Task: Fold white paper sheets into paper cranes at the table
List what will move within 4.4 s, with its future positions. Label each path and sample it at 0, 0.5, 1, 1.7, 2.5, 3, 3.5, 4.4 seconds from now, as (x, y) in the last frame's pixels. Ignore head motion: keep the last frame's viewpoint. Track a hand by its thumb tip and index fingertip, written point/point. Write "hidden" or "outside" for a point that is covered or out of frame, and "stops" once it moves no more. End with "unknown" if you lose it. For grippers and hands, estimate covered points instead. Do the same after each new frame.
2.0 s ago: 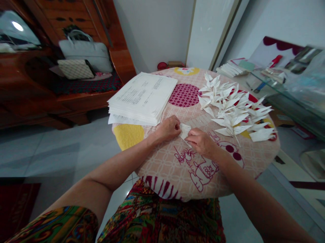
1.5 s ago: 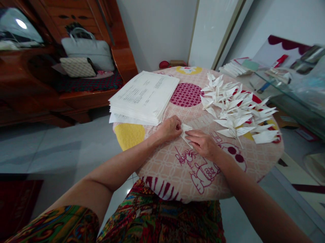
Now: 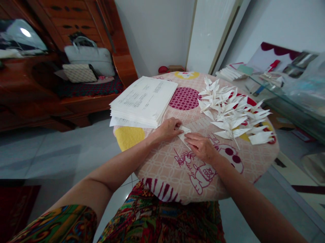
partly folded white paper crane: (184, 134) (189, 126) (188, 121) (188, 122) (189, 123) (188, 124) stops
left hand: (179, 131)/(181, 125) (186, 124)/(190, 115) (191, 117)/(188, 122) (191, 118)/(187, 125) (193, 124)/(189, 127) (193, 123)/(190, 126) (192, 124)/(190, 126) (191, 124)/(188, 127)
right hand: (189, 143)/(181, 142) (191, 124)/(191, 124) (193, 117)/(193, 123) (192, 117)/(192, 122) (195, 118)/(194, 124) (194, 118)/(193, 124) (195, 120)/(193, 112) (196, 120)/(192, 113)

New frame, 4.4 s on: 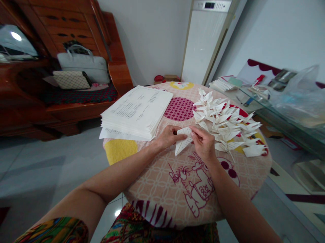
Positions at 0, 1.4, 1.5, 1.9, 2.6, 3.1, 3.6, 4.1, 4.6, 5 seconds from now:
left hand: (187, 137)/(183, 140) (188, 135)/(185, 136) (188, 135)/(185, 136) (187, 136)/(185, 137) (183, 134)/(183, 136) (187, 132)/(182, 137) (187, 131)/(185, 134) (188, 132)/(186, 134) (186, 128)/(184, 134) (182, 139)/(181, 140)
right hand: (192, 133)/(187, 126) (191, 134)/(190, 131) (190, 135)/(189, 132) (188, 135)/(186, 136) (191, 139)/(182, 134) (190, 138)/(183, 133) (188, 135)/(186, 137) (191, 134)/(188, 139) (190, 135)/(188, 140) (186, 139)/(188, 145)

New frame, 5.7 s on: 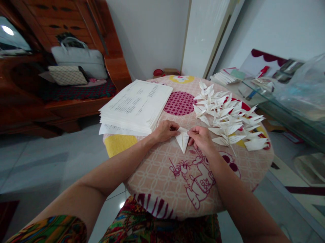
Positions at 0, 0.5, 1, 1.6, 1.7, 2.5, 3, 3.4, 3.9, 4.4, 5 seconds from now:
partly folded white paper crane: (183, 138) (183, 140) (183, 140) (183, 142) (183, 142) (183, 143) (183, 143) (185, 138) (189, 135) (186, 137) (185, 138)
left hand: (180, 134)/(178, 135) (180, 134)/(177, 136) (177, 135)/(180, 134) (176, 137)/(175, 139) (175, 138)/(175, 140) (180, 139)/(180, 134) (180, 139)/(178, 136) (185, 134)/(185, 126) (188, 127)/(185, 130) (189, 129)/(185, 131) (185, 129)/(183, 131)
right hand: (186, 132)/(188, 134) (189, 134)/(188, 136) (189, 133)/(187, 136) (190, 137)/(188, 140) (190, 137)/(188, 141) (185, 136)/(187, 138) (186, 137)/(187, 137) (188, 132)/(189, 133) (193, 129)/(194, 130) (190, 130)/(191, 132) (194, 130)/(194, 133)

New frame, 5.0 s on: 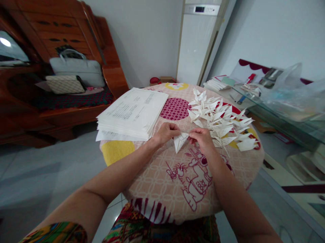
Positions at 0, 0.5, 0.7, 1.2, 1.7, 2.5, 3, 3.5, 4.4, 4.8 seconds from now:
partly folded white paper crane: (180, 141) (181, 141) (183, 141) (184, 143) (185, 142) (183, 144) (185, 143) (184, 142) (183, 138) (181, 134)
left hand: (180, 133)/(178, 134) (178, 132)/(177, 134) (177, 133)/(175, 135) (176, 137)/(175, 137) (179, 137)/(176, 137) (184, 137)/(177, 140) (184, 141)/(184, 135) (184, 140)/(184, 135) (180, 131)/(181, 135) (180, 128)/(179, 129)
right hand: (188, 134)/(189, 136) (187, 132)/(187, 135) (187, 133)/(189, 135) (188, 134)/(190, 136) (188, 133)/(191, 136) (185, 133)/(187, 137) (187, 132)/(190, 138) (186, 132)/(190, 137) (186, 131)/(185, 127) (182, 137)/(182, 125)

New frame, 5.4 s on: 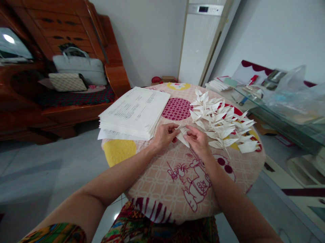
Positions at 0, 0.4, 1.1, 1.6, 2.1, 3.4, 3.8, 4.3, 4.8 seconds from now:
partly folded white paper crane: (183, 136) (183, 135) (183, 133) (184, 131) (187, 138) (189, 142) (188, 141) (182, 138) (179, 138)
left hand: (181, 131)/(181, 130) (181, 131)/(182, 130) (181, 129)/(182, 128) (179, 127)/(182, 127) (181, 132)/(183, 131) (189, 144)/(187, 146) (189, 146)/(189, 141) (175, 135)/(178, 133) (168, 131)/(174, 130)
right hand: (184, 136)/(184, 127) (183, 136)/(183, 126) (187, 135)/(183, 128) (186, 134)/(183, 128) (184, 136)/(182, 135) (183, 140)/(184, 141) (184, 140)/(183, 142) (183, 142)/(182, 141) (184, 143)/(183, 139)

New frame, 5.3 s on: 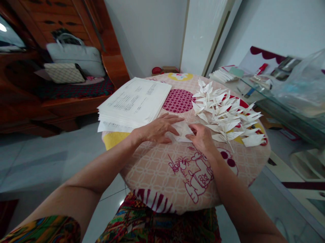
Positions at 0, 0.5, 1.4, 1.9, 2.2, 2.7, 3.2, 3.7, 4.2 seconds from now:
left hand: (170, 141)/(178, 138) (173, 139)/(178, 141) (174, 137)/(176, 138) (176, 137)/(177, 135) (175, 132)/(176, 131) (178, 133)/(179, 132) (179, 137)/(185, 134) (177, 135)/(181, 133) (176, 133)/(179, 131)
right hand: (187, 135)/(186, 128) (180, 138)/(181, 139) (184, 139)/(183, 142) (184, 139)/(185, 142) (184, 140)/(185, 143) (184, 140)/(185, 142) (184, 139)/(184, 141) (182, 138)/(184, 142) (187, 138)/(187, 142)

